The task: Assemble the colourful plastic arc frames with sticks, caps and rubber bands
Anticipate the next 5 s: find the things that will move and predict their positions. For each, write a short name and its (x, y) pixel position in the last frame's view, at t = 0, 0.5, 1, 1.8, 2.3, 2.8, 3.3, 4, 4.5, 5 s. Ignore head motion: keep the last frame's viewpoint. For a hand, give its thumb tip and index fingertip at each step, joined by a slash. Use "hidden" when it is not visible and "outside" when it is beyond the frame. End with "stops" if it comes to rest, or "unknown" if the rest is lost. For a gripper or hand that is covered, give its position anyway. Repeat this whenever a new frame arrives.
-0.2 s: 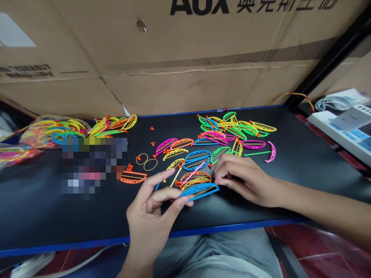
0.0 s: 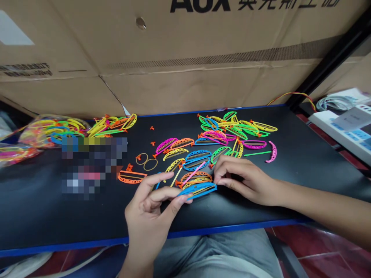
blue arc frame: (198, 191) (200, 192) (205, 157) (212, 143) (214, 142) (216, 141) (215, 142) (214, 143) (214, 146) (215, 147)
small orange cap: (153, 143) (153, 143) (153, 143) (161, 131) (169, 119) (196, 139) (196, 137) (196, 139) stops
left hand: (186, 191)/(172, 176) (190, 193)/(175, 178) (164, 151)/(162, 140) (152, 148)/(149, 151) (171, 123)/(169, 126) (199, 143)/(199, 141) (198, 143)/(200, 140) (199, 143)/(198, 142) (199, 144)/(198, 144) (201, 148)/(199, 151)
right hand: (218, 184)/(218, 188) (216, 187)/(215, 191) (220, 165)/(214, 159) (223, 150)/(221, 142) (226, 149)/(231, 144) (226, 148)/(234, 145) (224, 149)/(231, 148) (223, 149)/(230, 148) (221, 151)/(229, 151) (222, 153)/(231, 153)

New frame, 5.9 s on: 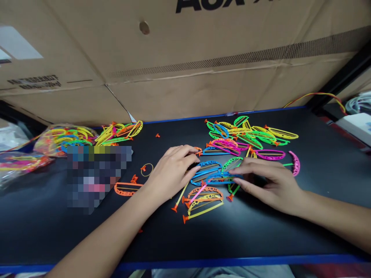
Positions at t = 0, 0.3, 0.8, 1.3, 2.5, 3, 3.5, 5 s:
green arc frame: hidden hidden hidden hidden (254, 137) (253, 141) (247, 159) (247, 159)
magenta arc frame: (224, 146) (225, 145) (224, 154) (221, 160) stops
left hand: (197, 166)/(199, 164) (198, 167)/(200, 165) (202, 169)/(208, 162) (197, 164)/(209, 157) (195, 161)/(204, 163) (196, 161)/(205, 162) (197, 161)/(205, 162) (176, 142)/(182, 140)
right hand: (235, 181)/(228, 177) (241, 153)/(236, 145) (240, 155)/(233, 149) (240, 151)/(231, 150) (249, 133)/(245, 129) (250, 133)/(246, 124) (258, 132)/(260, 110) (254, 133)/(245, 123)

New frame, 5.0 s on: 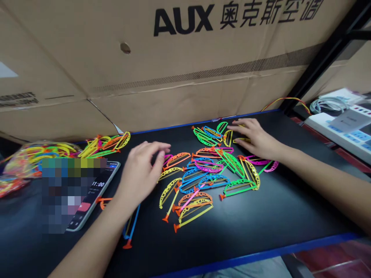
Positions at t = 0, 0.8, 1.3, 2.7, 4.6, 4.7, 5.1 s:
small orange cap: hidden hidden (178, 152) (215, 186) hidden hidden hidden
yellow arc frame: (241, 139) (240, 137) (257, 168) (229, 212) (235, 146) stops
left hand: (164, 152)/(170, 149) (148, 150)/(150, 150) (181, 155)/(176, 155) (218, 186)/(218, 188) (166, 160)/(165, 162) (167, 159)/(166, 162) (169, 159)/(168, 163)
right hand: (237, 136)/(228, 128) (238, 134)/(233, 136) (244, 157)/(232, 157) (215, 210)/(211, 208) (248, 136)/(245, 137) unknown

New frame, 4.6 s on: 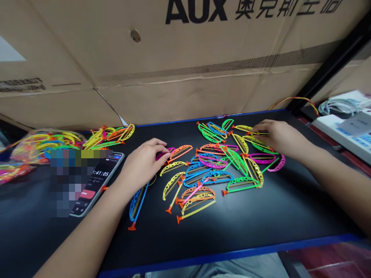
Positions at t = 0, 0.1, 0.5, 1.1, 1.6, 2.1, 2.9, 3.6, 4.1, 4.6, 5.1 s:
pink stick: (193, 192) (193, 192) (193, 192) (193, 192) (193, 192) (198, 182) (196, 183) (189, 177) (187, 176) (192, 172) (196, 175)
yellow arc frame with capped stick: (198, 203) (198, 203) (198, 203) (198, 203) (198, 203) (198, 203) (199, 204) (192, 191) (192, 189) (191, 183) (191, 187)
left hand: (170, 153)/(168, 156) (171, 153)/(169, 156) (173, 153)/(171, 157) (186, 163)/(179, 142) (204, 203)/(201, 152) (200, 194)/(201, 156) (202, 204)/(201, 154) (196, 192)/(201, 155) (198, 200)/(199, 153) (194, 189)/(203, 156) (164, 162)/(163, 147)

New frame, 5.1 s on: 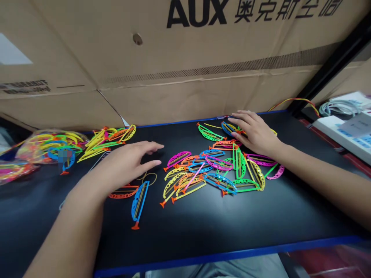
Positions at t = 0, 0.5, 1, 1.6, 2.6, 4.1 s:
small orange cap: (137, 172) (137, 172) (136, 173) hidden (199, 170) hidden
yellow stick: (213, 126) (211, 126) (219, 107) (234, 113) (222, 180) (240, 145)
left hand: (165, 161)/(164, 147) (149, 163)/(149, 164) (139, 175)/(139, 174) (166, 155)/(172, 156) (203, 171)/(194, 166) (177, 168)/(175, 166)
right hand: (231, 132)/(224, 120) (216, 126)/(216, 130) (219, 115)/(218, 114) (224, 125)/(233, 119) (218, 182)/(226, 191) (230, 145)/(234, 150)

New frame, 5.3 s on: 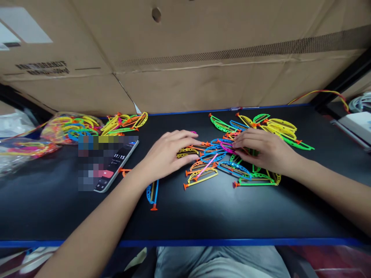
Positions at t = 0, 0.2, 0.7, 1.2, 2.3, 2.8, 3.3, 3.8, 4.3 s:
small orange cap: hidden hidden hidden hidden hidden hidden hidden (290, 109) (311, 93)
yellow stick: hidden hidden hidden hidden hidden hidden hidden (305, 99) (319, 108)
pink stick: (206, 166) (206, 166) (197, 161) (200, 154) (205, 156) (207, 154) (208, 154) (210, 155) (210, 161)
yellow arc frame with capped stick: (202, 176) (202, 176) (202, 176) (197, 174) (193, 172) stops
left hand: (198, 158)/(201, 148) (206, 170)/(210, 163) (201, 164)/(194, 162) (195, 161)/(195, 161) (199, 152)/(196, 156) (196, 150)/(196, 152) (195, 151)/(195, 152) (197, 154)/(198, 157) (201, 157)/(198, 162)
right hand: (236, 152)/(232, 153) (237, 150)/(233, 152) (240, 145)/(236, 148) (239, 149)/(234, 149) (241, 144)/(233, 144) (240, 148)/(233, 149) (280, 124)/(266, 126) (296, 112)/(303, 83) (301, 106)/(314, 86)

